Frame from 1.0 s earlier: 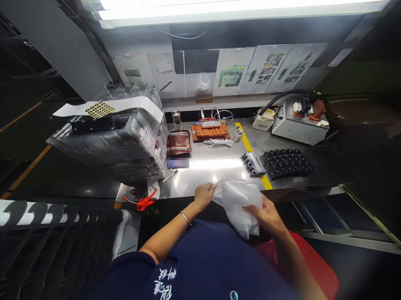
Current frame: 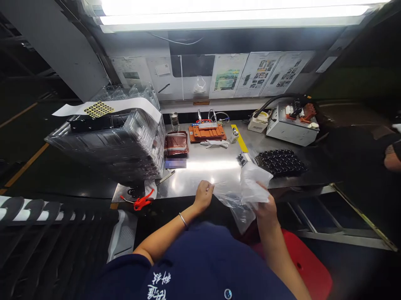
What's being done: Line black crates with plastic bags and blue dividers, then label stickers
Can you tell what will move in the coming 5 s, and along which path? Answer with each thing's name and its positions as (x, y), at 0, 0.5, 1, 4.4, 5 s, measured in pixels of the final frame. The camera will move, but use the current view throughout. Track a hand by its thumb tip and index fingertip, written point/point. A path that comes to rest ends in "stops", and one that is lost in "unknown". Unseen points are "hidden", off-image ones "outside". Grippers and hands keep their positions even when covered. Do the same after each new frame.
crumpled clear plastic bag: (244, 193) (228, 188) (225, 193) (220, 180) (211, 187)
left hand: (213, 185)/(212, 190) (222, 190)/(225, 186) (212, 180)/(214, 180) (198, 179)/(203, 176) (229, 212)/(216, 216)

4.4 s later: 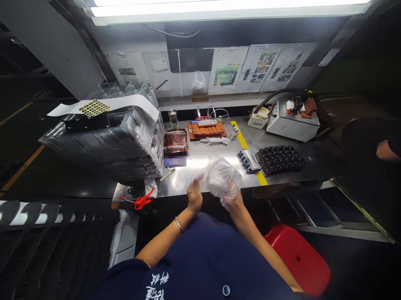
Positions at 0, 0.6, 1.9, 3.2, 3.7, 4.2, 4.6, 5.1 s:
crumpled clear plastic bag: (222, 179) (212, 187) (230, 216) (227, 203) (221, 212) (225, 186) (226, 205) (225, 207)
left hand: (199, 179)/(204, 175) (231, 212)/(219, 216) unknown

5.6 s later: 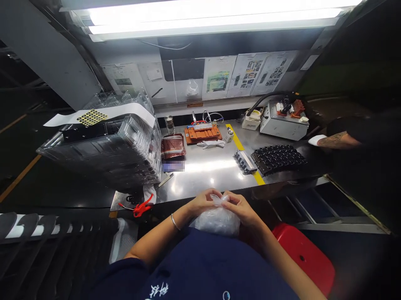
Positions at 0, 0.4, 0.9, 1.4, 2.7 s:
left hand: (221, 206)/(220, 200) (219, 209)/(218, 207) (221, 210)/(215, 210) (215, 211)/(209, 209) (218, 237)/(219, 219)
right hand: (222, 203)/(223, 208) (220, 209)/(222, 213) (220, 206)/(222, 207) (214, 208)/(215, 206) (216, 218)/(214, 217)

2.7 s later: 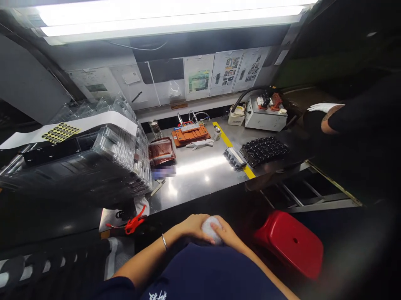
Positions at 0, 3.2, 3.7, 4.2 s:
right hand: (210, 225)/(208, 222) (246, 192)/(245, 192) unknown

